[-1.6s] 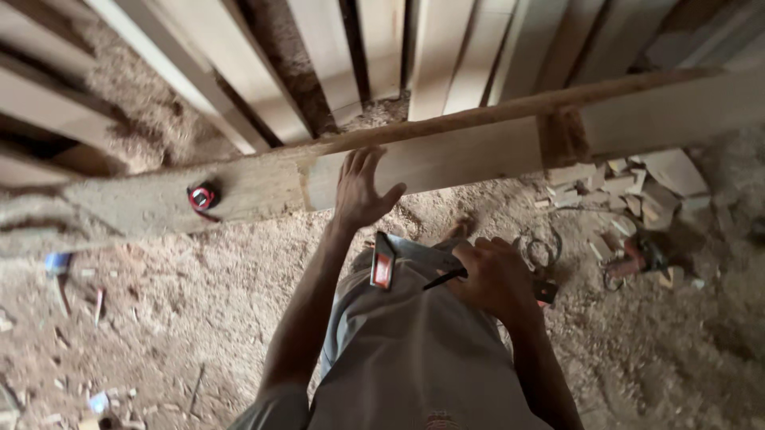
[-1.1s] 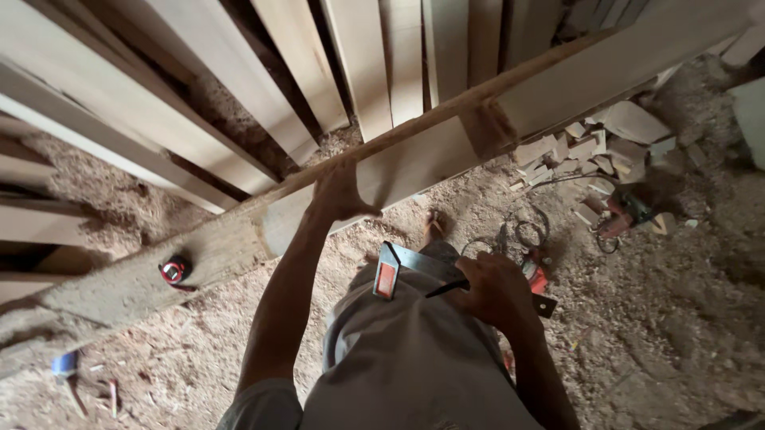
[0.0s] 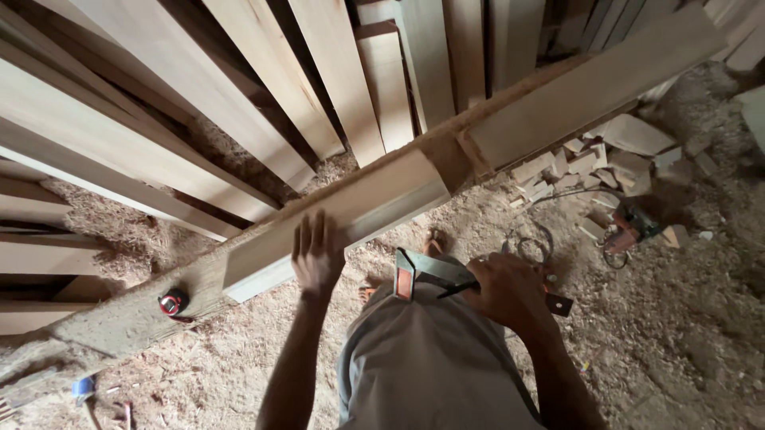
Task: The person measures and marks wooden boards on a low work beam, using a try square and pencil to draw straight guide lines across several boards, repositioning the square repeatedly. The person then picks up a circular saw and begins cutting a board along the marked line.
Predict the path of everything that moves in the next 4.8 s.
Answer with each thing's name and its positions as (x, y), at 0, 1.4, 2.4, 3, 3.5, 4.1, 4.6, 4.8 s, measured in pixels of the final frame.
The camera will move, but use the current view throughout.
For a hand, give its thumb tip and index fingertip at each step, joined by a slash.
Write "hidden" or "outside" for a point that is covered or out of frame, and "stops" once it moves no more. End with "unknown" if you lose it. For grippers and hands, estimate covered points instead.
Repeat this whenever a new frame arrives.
steel try square with orange handle: (433, 268) (355, 249) (357, 218) (354, 213) (355, 213) (358, 214) (358, 212) (371, 205)
black pencil: (459, 288) hidden (468, 215) (426, 221) (400, 211) (393, 200) (406, 187) (416, 189)
short pale wooden board: (337, 223) (307, 245) (305, 236) stops
left hand: (343, 231)/(332, 218) (340, 247)/(321, 223) (352, 207)/(332, 184) (351, 207)/(333, 183) (352, 206)/(335, 184) (354, 205)/(337, 186) (354, 202)/(337, 180) (366, 196)/(348, 174)
right hand: (466, 289)/(477, 274) (371, 282)/(386, 269) (452, 215)/(446, 226) (411, 219)/(410, 213) (389, 208)/(388, 202) (377, 203)/(373, 197) (394, 182)/(393, 177) (404, 185)/(404, 178)

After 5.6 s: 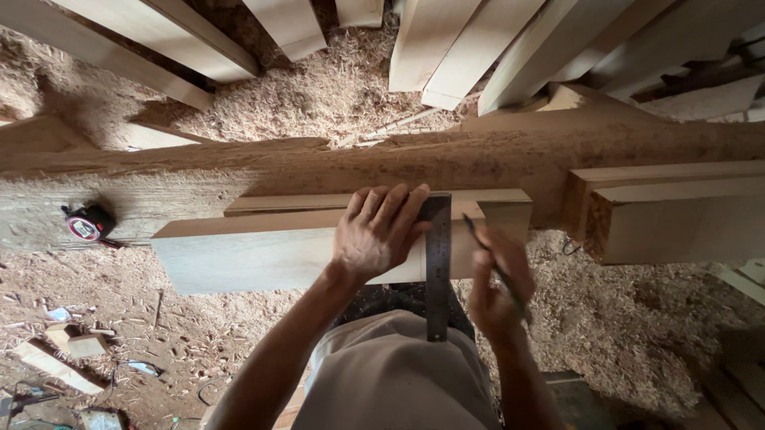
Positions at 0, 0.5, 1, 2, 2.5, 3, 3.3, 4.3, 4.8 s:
steel try square with orange handle: (439, 252) (441, 253) (407, 251) (401, 249) (401, 248) (402, 258) (402, 261) (498, 251) (548, 265)
black pencil: (498, 270) (512, 261) (527, 252) (481, 264) (444, 269) (474, 221) (529, 320) (526, 320) (560, 328)
short pale wooden board: (323, 251) (322, 250) (322, 247) (319, 244) (320, 244) (317, 253) (325, 255) (336, 261) (328, 266)
left hand: (428, 224)/(422, 186) (430, 220)/(423, 185) (395, 219)/(387, 187) (397, 223)/(385, 184) (397, 222)/(385, 184) (388, 220)/(381, 185) (377, 213)/(375, 179) (455, 364)/(474, 353) (390, 248)/(395, 195)
right hand: (483, 252)/(482, 236) (476, 247)/(469, 247) (513, 225)/(510, 208) (463, 245)/(461, 228) (434, 263)/(432, 249) (457, 210)/(455, 192) (519, 296)/(493, 289) (504, 315)/(494, 300) (548, 317)/(530, 308)

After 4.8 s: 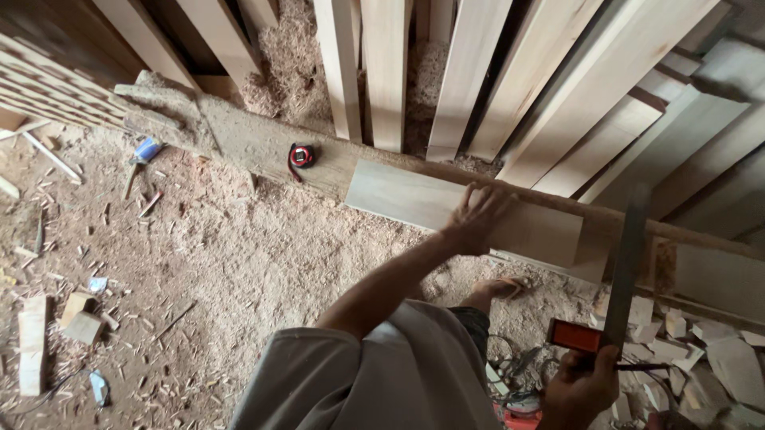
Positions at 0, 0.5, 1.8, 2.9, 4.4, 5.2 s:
steel try square with orange handle: (622, 296) (592, 275) (565, 246) (561, 238) (572, 235) (577, 233)
black pencil: (631, 367) (609, 350) (567, 294) (568, 289) (580, 290) (585, 289)
short pale wooden board: (464, 215) (389, 182) (376, 179) stops
left hand: (490, 252)/(519, 195) (422, 210)/(438, 159) (527, 300)/(566, 275) (520, 298)/(562, 269) (514, 294)/(564, 273) (534, 306)/(569, 271)
right hand: (620, 350)/(601, 345) (595, 333)/(580, 329) (561, 267)/(548, 267) (559, 271)/(545, 272) (569, 259)/(556, 276) (571, 258)/(557, 276)

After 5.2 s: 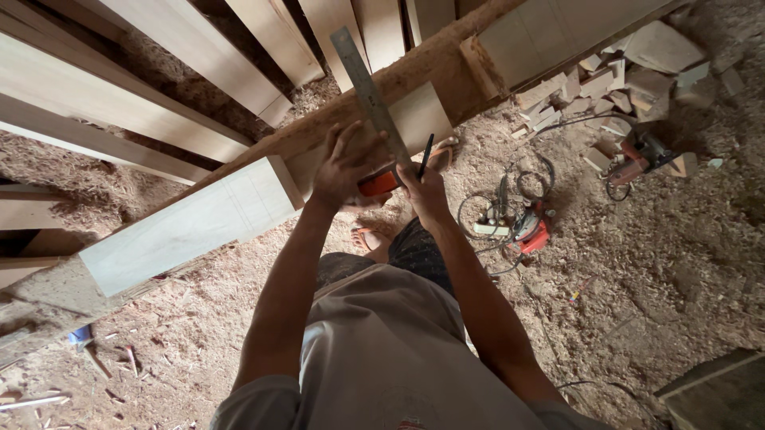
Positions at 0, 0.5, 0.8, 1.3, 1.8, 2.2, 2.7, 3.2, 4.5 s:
steel try square with orange handle: (378, 115) (379, 113) (377, 114) (376, 114) (379, 102) (396, 84) (396, 83) (392, 80) (291, 177)
black pencil: (424, 160) (424, 158) (458, 119) (444, 163) (426, 151) (446, 129) (446, 126) (486, 74) hidden
left hand: (406, 207)/(408, 148) (403, 210)/(410, 147) (399, 200)/(412, 143) (395, 198)/(406, 144) (395, 189)/(407, 139) (420, 173)/(433, 122) (423, 174)/(431, 123) (417, 168)/(432, 115) (331, 199)/(303, 182)
right hand: (388, 146)/(395, 170) (386, 143)/(394, 172) (429, 92)/(421, 120) (415, 149)/(423, 156) (393, 143)/(393, 150) (409, 112)/(418, 118) (410, 108)/(418, 120) (454, 47)/(444, 66) (370, 169)/(367, 170)

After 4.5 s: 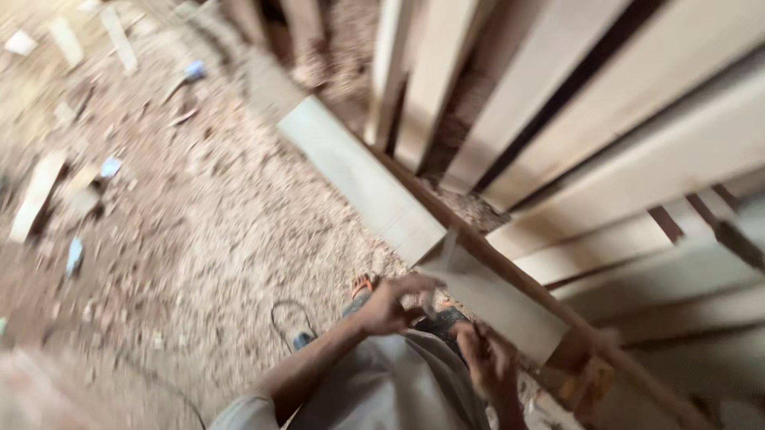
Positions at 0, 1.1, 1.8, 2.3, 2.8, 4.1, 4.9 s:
steel try square with orange handle: (438, 277) (264, 318) (353, 313) (379, 264) (353, 240) (361, 256) (388, 269)
black pencil: hidden (368, 184) hidden hidden hidden (457, 269) (486, 283)
short pale wooden board: (361, 182) (353, 174) (464, 249) (461, 269) (443, 252) (450, 267) (465, 276)
left hand: (431, 316)/(438, 290) (308, 317)/(291, 303) (380, 311)/(368, 300) (430, 261)/(416, 273) (396, 229)/(385, 238) (412, 254)/(386, 249) (438, 270)/(426, 277)
right hand: (462, 333)/(458, 327) (358, 216)/(366, 164) (470, 276)/(482, 243) unknown

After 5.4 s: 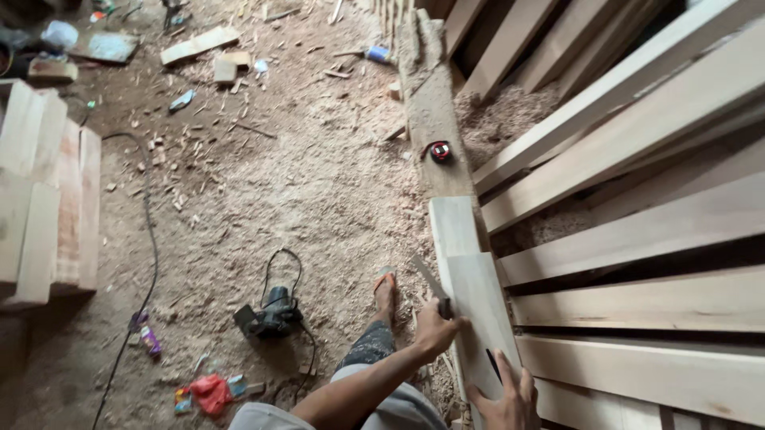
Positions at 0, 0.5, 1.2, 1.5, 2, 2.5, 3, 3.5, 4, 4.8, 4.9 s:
steel try square with orange handle: (435, 287) (402, 270) (457, 230) (467, 241) (469, 247) (470, 250) (470, 250) (469, 246) (472, 245) (466, 240) (466, 240)
black pencil: (495, 367) (519, 368) (482, 294) (488, 294) (509, 286) (522, 282) (529, 260) (472, 236) (458, 236) (501, 246) (500, 247)
short pale wooden board: (483, 346) (487, 361) (484, 350) (489, 344) (487, 331) stops
left hand: (467, 318)/(454, 314) (419, 303)/(421, 291) (423, 245)/(433, 251) (438, 252)/(443, 251) (445, 259)/(446, 265) (445, 264)/(447, 269) (445, 263)/(447, 271) (448, 258)/(445, 265) (447, 257)/(445, 263) (444, 250)/(447, 259) (444, 250)/(447, 259)
right hand: (467, 388)/(499, 350) (494, 371)/(519, 353) (455, 308)/(492, 276) (461, 306)/(498, 279) (502, 281)/(505, 281) (515, 274)/(519, 270) (513, 259)/(508, 259) (457, 230)/(457, 240) (441, 227)/(436, 234) (495, 231)/(486, 237) (493, 232)/(485, 238)

